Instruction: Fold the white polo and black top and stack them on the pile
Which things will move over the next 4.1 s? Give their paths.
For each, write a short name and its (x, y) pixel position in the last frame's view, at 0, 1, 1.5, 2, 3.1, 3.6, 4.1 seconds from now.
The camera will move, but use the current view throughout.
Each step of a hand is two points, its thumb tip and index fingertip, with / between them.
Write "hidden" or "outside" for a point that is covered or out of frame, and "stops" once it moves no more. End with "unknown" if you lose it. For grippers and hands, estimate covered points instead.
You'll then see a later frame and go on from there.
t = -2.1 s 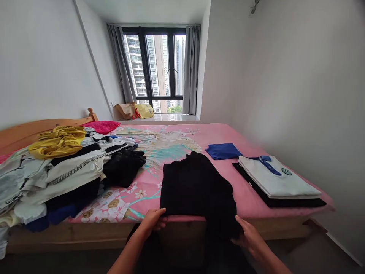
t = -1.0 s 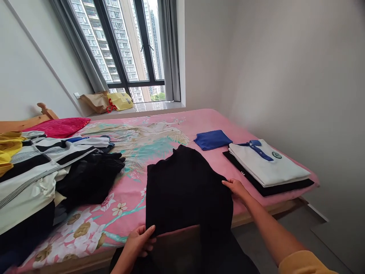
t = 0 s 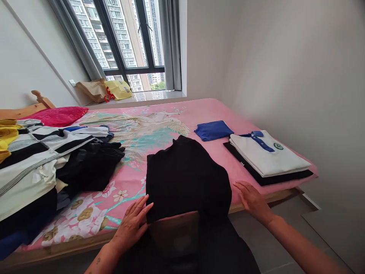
black top: (187, 181) (181, 167) (181, 168) (182, 178) stops
left hand: (143, 221)/(153, 204) (152, 185)/(153, 191) (151, 187)/(151, 193) (143, 203)/(141, 194) (203, 189)/(205, 180) (181, 183)/(179, 172) (144, 165)/(147, 160)
right hand: (241, 194)/(233, 185) (215, 165)/(218, 170) (218, 169)/(219, 172) (226, 180)/(225, 177) (206, 187)/(203, 176) (192, 182)/(191, 173) (192, 169)/(192, 171)

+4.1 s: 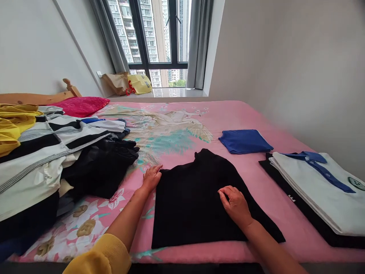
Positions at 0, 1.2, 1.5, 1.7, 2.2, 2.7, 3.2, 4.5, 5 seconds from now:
black top: (204, 204) (204, 204) (204, 204) (204, 204) (195, 199) (204, 204) (200, 208) (211, 206) (214, 203)
left hand: (158, 172)/(162, 166) (160, 166)/(162, 162) (177, 185)/(182, 174) (170, 177)/(170, 167) (164, 174)/(166, 170) (163, 177)/(166, 176) (160, 196)/(166, 192) (184, 181)/(190, 177) (190, 182)/(194, 174)
right hand: (220, 192)/(218, 194) (207, 151)/(211, 147) (187, 179)/(180, 171) (195, 167)/(194, 158) unknown

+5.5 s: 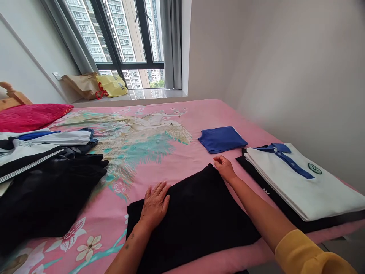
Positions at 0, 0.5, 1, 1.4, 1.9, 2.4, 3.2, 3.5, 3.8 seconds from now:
black top: (193, 217) (191, 220) (189, 223) (187, 224) (183, 227) (185, 223) stops
left hand: (168, 196)/(171, 185) (168, 196)/(171, 185) (168, 196)/(170, 186) (167, 197)/(170, 186) (210, 207)/(206, 185) (205, 212)/(214, 196) (204, 199)/(200, 181) stops
right hand: (213, 162)/(213, 162) (208, 172)/(213, 177) (208, 184)/(211, 188) (213, 195)/(215, 195) (214, 189)/(211, 189) (211, 190)/(203, 180) (212, 174)/(206, 169) (206, 179)/(206, 169) (244, 179)/(238, 175)

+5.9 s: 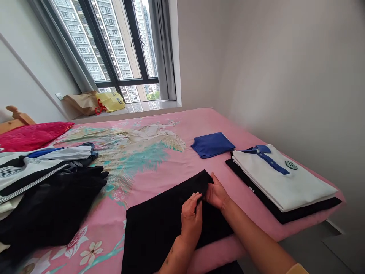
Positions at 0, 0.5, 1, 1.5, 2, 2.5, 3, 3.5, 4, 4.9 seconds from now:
black top: (177, 222) (178, 221) (178, 221) (177, 222) (178, 216) (180, 224) (180, 224) (180, 224) (180, 224) (190, 214)
left hand: (199, 203)/(202, 194) (205, 209)/(208, 199) (210, 226)/(218, 219) (218, 222)/(232, 213) (223, 203)/(227, 204) (194, 225)/(195, 211) (132, 265)/(132, 247) (189, 222)/(186, 200) (115, 254)/(119, 236) unknown
right hand: (208, 174)/(199, 180) (208, 168)/(206, 170) (239, 201)/(234, 197) (241, 220)/(233, 211) (245, 224)/(238, 215) (244, 216)/(236, 210) (210, 216)/(201, 203) (210, 208)/(203, 206) (161, 235)/(154, 225) (160, 208)/(151, 203)

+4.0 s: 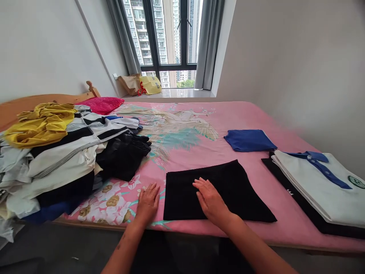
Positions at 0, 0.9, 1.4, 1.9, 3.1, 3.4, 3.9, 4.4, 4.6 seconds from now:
black top: (212, 194) (221, 186) (237, 184) (237, 185) (234, 187) (234, 187) (230, 189) (209, 144) (203, 166)
right hand: (199, 191)/(193, 183) (199, 173)/(190, 168) (242, 171)/(232, 160) (252, 175)/(237, 166) (225, 180)/(227, 170) (228, 178)/(227, 169) (217, 171)/(209, 165) (229, 145)/(226, 143) (229, 172)/(223, 171)

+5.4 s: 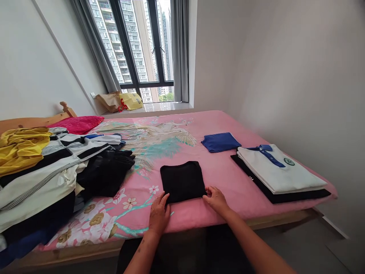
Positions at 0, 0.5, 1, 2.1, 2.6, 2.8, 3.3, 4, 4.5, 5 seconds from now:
black top: (182, 181) (183, 183) (183, 182) (185, 193) (184, 191) (184, 191) (184, 191) (184, 191) (184, 192) (184, 194)
left hand: (167, 205)/(168, 193) (168, 201)/(167, 202) (171, 200)/(165, 207) (166, 211)/(164, 215) (193, 198)/(193, 187) (194, 200)/(193, 187) (180, 188)/(180, 179) (163, 208)/(161, 201) (171, 209)/(166, 215) (172, 217)/(167, 219)
right hand: (205, 196)/(205, 191) (202, 194)/(208, 195) (203, 192)/(207, 194) (207, 201)/(212, 208) (201, 182)/(202, 185) (199, 172)/(199, 176) (195, 175)/(197, 166) (212, 193)/(214, 189) (206, 204)/(210, 207) (210, 210)/(211, 208)

